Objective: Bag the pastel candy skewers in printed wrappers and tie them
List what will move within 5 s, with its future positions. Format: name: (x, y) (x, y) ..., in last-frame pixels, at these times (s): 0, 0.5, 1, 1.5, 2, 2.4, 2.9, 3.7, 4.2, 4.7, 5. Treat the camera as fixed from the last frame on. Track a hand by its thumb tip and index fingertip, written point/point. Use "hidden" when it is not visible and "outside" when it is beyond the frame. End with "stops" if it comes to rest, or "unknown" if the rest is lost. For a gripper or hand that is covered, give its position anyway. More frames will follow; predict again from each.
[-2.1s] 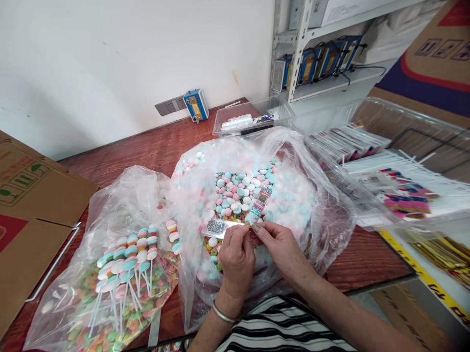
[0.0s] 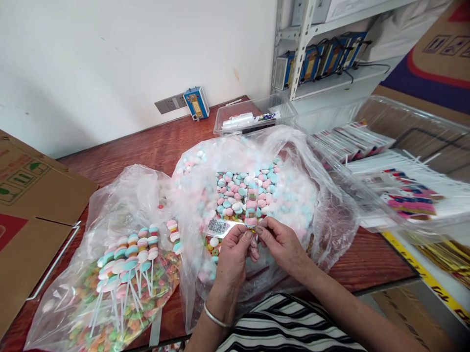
wrapped pastel candy skewer: (251, 208) (251, 206) (262, 203) (256, 247) (254, 290) (264, 242) hidden hidden hidden hidden hidden
clear printed wrapper: (222, 228) (222, 228) (222, 228) (222, 228) (222, 228) (222, 228) (228, 232) (226, 233) (239, 232) (232, 226) (243, 223)
gold twist tie: (253, 229) (252, 227) (260, 230) (268, 230) (272, 246) hidden hidden hidden hidden hidden hidden
left hand: (253, 229)/(253, 235) (252, 227)/(251, 235) (257, 232)/(259, 231) (245, 239)/(253, 233) (212, 252)/(279, 272) (272, 274)/(274, 236) unknown
right hand: (259, 226)/(259, 236) (263, 240)/(250, 229) (264, 231)/(264, 238) (270, 231)/(272, 238) (276, 243)/(278, 252) (256, 271)/(259, 273) (245, 226)/(241, 228) (249, 227)/(241, 221) (256, 229)/(256, 233) (266, 225)/(255, 218) (267, 220)/(266, 220)

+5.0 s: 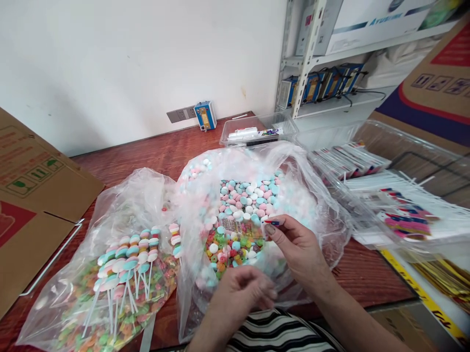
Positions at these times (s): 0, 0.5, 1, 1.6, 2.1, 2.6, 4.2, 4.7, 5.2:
clear printed wrapper: (244, 229) (248, 235) (242, 235) (237, 237) (238, 232) (238, 231) hidden hidden (224, 237)
pastel candy skewer: hidden hidden hidden hidden hidden hidden hidden (118, 265) (211, 218)
left hand: (270, 276)/(275, 284) (251, 230)/(253, 230) (237, 226)/(240, 230) (236, 232)/(225, 225) (239, 228)/(238, 228) (234, 230)/(234, 228) unknown
right hand: (267, 227)/(266, 228) (264, 233)/(264, 237) (282, 222)/(271, 252) (266, 234)/(266, 235) (259, 234)/(259, 228) (257, 242)/(258, 234) (156, 280)/(159, 289) (124, 289)/(130, 294) (249, 252)/(242, 252)

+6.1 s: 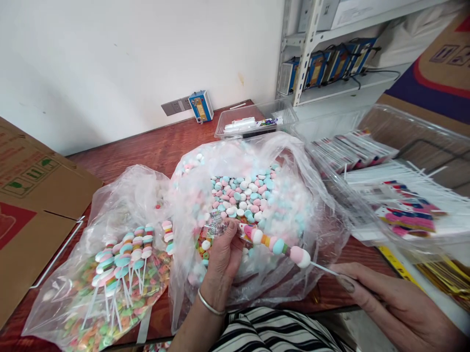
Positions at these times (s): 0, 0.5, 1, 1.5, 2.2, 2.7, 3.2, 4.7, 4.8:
clear printed wrapper: (226, 228) (231, 224) (232, 225) (236, 221) (232, 224) (234, 219) (234, 221) (237, 223) (239, 217)
pastel candy skewer: (273, 243) (256, 244) (245, 240) (243, 228) (238, 232) (242, 228) (241, 228) (245, 231) (249, 227)
left hand: (236, 221)/(235, 223) (237, 214)/(238, 217) (232, 211)/(236, 215) (239, 215)/(248, 217) (231, 205)/(237, 209) (233, 206)/(243, 212) (229, 204)/(234, 209) (226, 206)/(241, 209) (231, 206)/(243, 207)
right hand: (341, 287)/(320, 272) (295, 280)/(286, 294) (278, 277)/(273, 276) (269, 252)/(266, 263) (265, 262)/(266, 260) (266, 251)/(263, 267) (268, 256)/(272, 272) (280, 261)/(277, 273) (282, 260)/(279, 271)

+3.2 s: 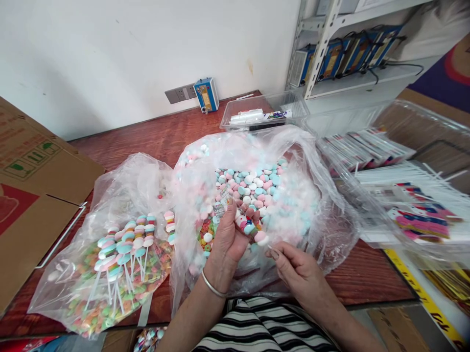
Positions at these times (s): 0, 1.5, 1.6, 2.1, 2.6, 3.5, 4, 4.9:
clear printed wrapper: (238, 215) (241, 217) (244, 212) (245, 207) (245, 209) (244, 212) (244, 214) (247, 210)
pastel candy skewer: (245, 223) (250, 226) (253, 222) (257, 219) (254, 221) (248, 217) (247, 217) (248, 211)
left hand: (234, 198)/(238, 203) (231, 200)/(246, 203) (236, 200)/(248, 202) (244, 206)/(249, 208) (247, 206)/(251, 212) (257, 206)/(262, 209) (255, 206)/(257, 212) (263, 219)/(272, 217)
right hand: (272, 252)/(274, 268) (284, 259)/(280, 270) (286, 257)/(282, 267) (288, 257)/(284, 267) (286, 259)/(281, 268) (273, 249)/(272, 263) (271, 243)/(267, 250) (270, 231)/(266, 224)

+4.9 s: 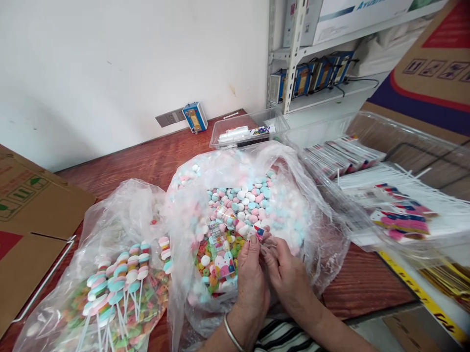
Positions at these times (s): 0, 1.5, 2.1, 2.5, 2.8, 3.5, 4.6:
clear printed wrapper: (241, 227) (242, 251) (290, 258) (273, 244) (273, 244) (281, 245) (260, 213)
pastel candy skewer: (242, 228) (245, 254) (290, 262) (274, 248) (274, 248) (280, 249) (259, 216)
gold twist tie: hidden hidden (315, 309) (315, 309) (313, 306) (327, 302) (258, 232)
left hand: (257, 235)/(265, 232) (268, 280)/(263, 279) (301, 290)/(300, 289) (289, 269)/(286, 265) (288, 271)/(285, 266) (284, 269)/(286, 278) (258, 232)/(256, 234)
right hand: (265, 246)/(261, 239) (268, 286)/(271, 305) (322, 289)/(320, 294) (336, 278)/(335, 285) (320, 300)/(317, 305) (327, 287)/(332, 305) (264, 228)/(265, 238)

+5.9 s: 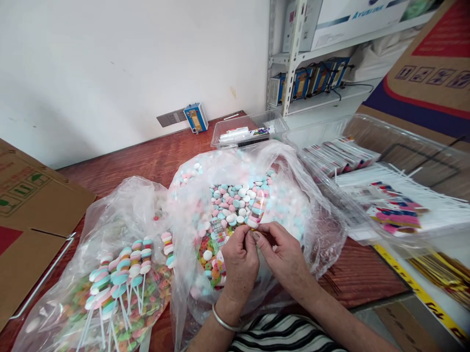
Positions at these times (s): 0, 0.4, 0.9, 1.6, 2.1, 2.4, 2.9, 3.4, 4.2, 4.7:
clear printed wrapper: (256, 209) (271, 234) (235, 253) (98, 330) hidden hidden hidden hidden hidden hidden
pastel candy skewer: (256, 211) (271, 235) (236, 255) (98, 333) hidden hidden hidden hidden hidden hidden
clear printed wrapper: (219, 238) (219, 238) (219, 238) (219, 238) (223, 244) (217, 234) (222, 241) (231, 247) (220, 250) (217, 250)
gold twist tie: (253, 231) (258, 237) (256, 266) hidden hidden hidden hidden hidden hidden hidden
left hand: (249, 233)/(256, 234) (254, 234)/(260, 232) (200, 241)/(264, 240) (136, 318)/(134, 304) unknown
right hand: (257, 233)/(254, 235) (258, 234)/(261, 241) (257, 262)/(260, 273) (231, 256)/(230, 254) (226, 229)/(230, 232) (228, 232)/(229, 239) (235, 242)/(237, 233) (247, 240)/(253, 258) (248, 249)/(244, 248) (243, 253)/(240, 249)

